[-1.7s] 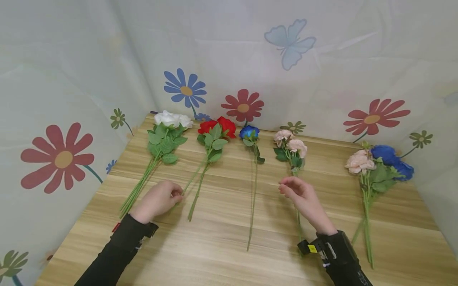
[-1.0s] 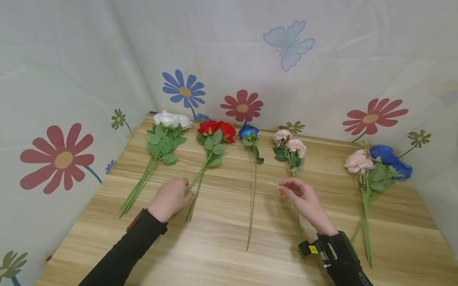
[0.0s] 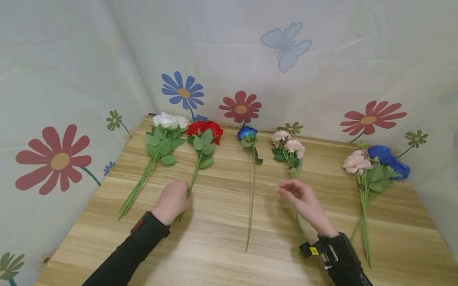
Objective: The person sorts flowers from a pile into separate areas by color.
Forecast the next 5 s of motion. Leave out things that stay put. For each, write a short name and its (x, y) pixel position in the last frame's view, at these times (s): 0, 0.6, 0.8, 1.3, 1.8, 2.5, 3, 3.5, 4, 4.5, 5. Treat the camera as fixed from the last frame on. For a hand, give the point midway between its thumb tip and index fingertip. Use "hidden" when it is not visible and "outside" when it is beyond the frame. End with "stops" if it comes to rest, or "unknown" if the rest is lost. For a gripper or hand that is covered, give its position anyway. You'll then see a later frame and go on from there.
left hand: (192, 196) (196, 194) (197, 194) (199, 187) (218, 174) (265, 179) (288, 194) (292, 198) stops

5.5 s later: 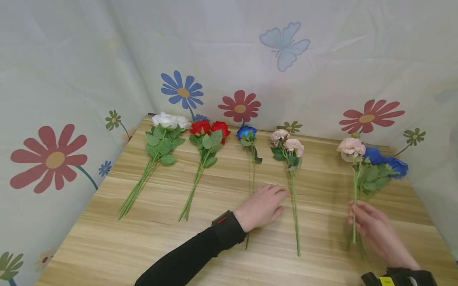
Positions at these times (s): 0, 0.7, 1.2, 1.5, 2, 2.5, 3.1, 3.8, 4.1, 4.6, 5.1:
pink flower sprig with buds: (355, 180) (343, 171) (314, 162) (293, 166) (286, 175) (286, 179) (283, 181) (299, 182) (295, 183) (300, 183) (300, 183)
pink flower sprig with dark leaves: (293, 177) (293, 177) (293, 177) (293, 177) (293, 177) (293, 177) (294, 178) (310, 181) stops
right hand: (351, 204) (335, 198) (311, 196) (298, 200) (292, 205) (298, 209) (298, 208) (309, 210) (308, 209) (311, 209) (312, 207)

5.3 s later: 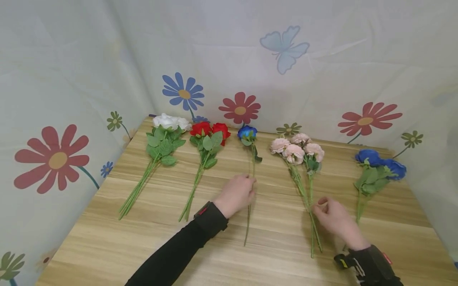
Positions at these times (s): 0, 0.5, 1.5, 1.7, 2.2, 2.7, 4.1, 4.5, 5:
blue rose with green leaves: (361, 188) (361, 188) (361, 188) (361, 188) (362, 188) (363, 188) (363, 179) (350, 174) (313, 166)
left hand: (258, 185) (277, 189) (317, 208) (318, 210) (319, 212) (316, 211) (304, 200) (293, 192) (275, 186)
right hand: (316, 203) (347, 201) (373, 208) (368, 208) (360, 208) (362, 208) (356, 200) (342, 197) (311, 195)

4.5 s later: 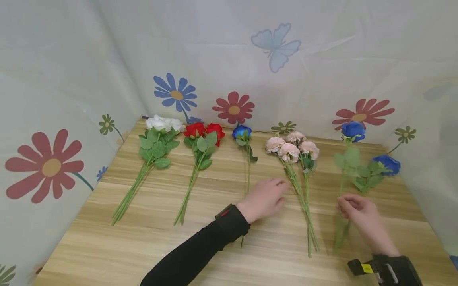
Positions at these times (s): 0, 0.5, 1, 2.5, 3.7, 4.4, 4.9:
blue rose with green leaves: (345, 172) (307, 165) (294, 163) (266, 160) (240, 169) (245, 169) (246, 169)
left hand: (288, 191) (271, 186) (275, 202) (265, 205) (246, 209) (252, 211) (252, 213)
right hand: (337, 195) (306, 194) (291, 190) (284, 192) (291, 197) (293, 199) (295, 200)

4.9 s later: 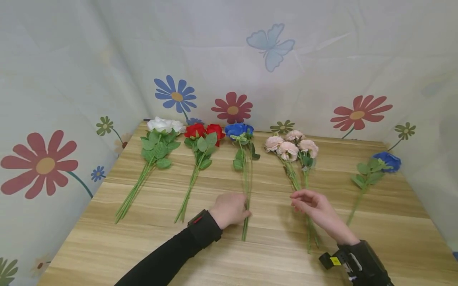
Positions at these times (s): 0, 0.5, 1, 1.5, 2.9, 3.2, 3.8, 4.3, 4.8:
left hand: (250, 210) (251, 199) (254, 195) (255, 199) (256, 182) (271, 183) (289, 192) stops
right hand: (293, 197) (293, 197) (294, 198) (295, 198) (327, 194) (352, 196) (363, 201) (356, 199) (350, 200)

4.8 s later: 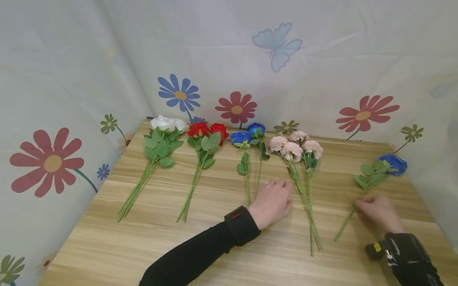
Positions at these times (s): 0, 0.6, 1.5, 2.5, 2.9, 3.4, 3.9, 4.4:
large blue rose with green leaves: (369, 187) (367, 187) (351, 176) (295, 162) (288, 162) (276, 158) (251, 163) hidden
left hand: (291, 194) (287, 193) (282, 195) (281, 213) (281, 217) (269, 216) (253, 216) unknown
right hand: (355, 202) (360, 200) (346, 195) (294, 181) (285, 180) (278, 181) (288, 186) unknown

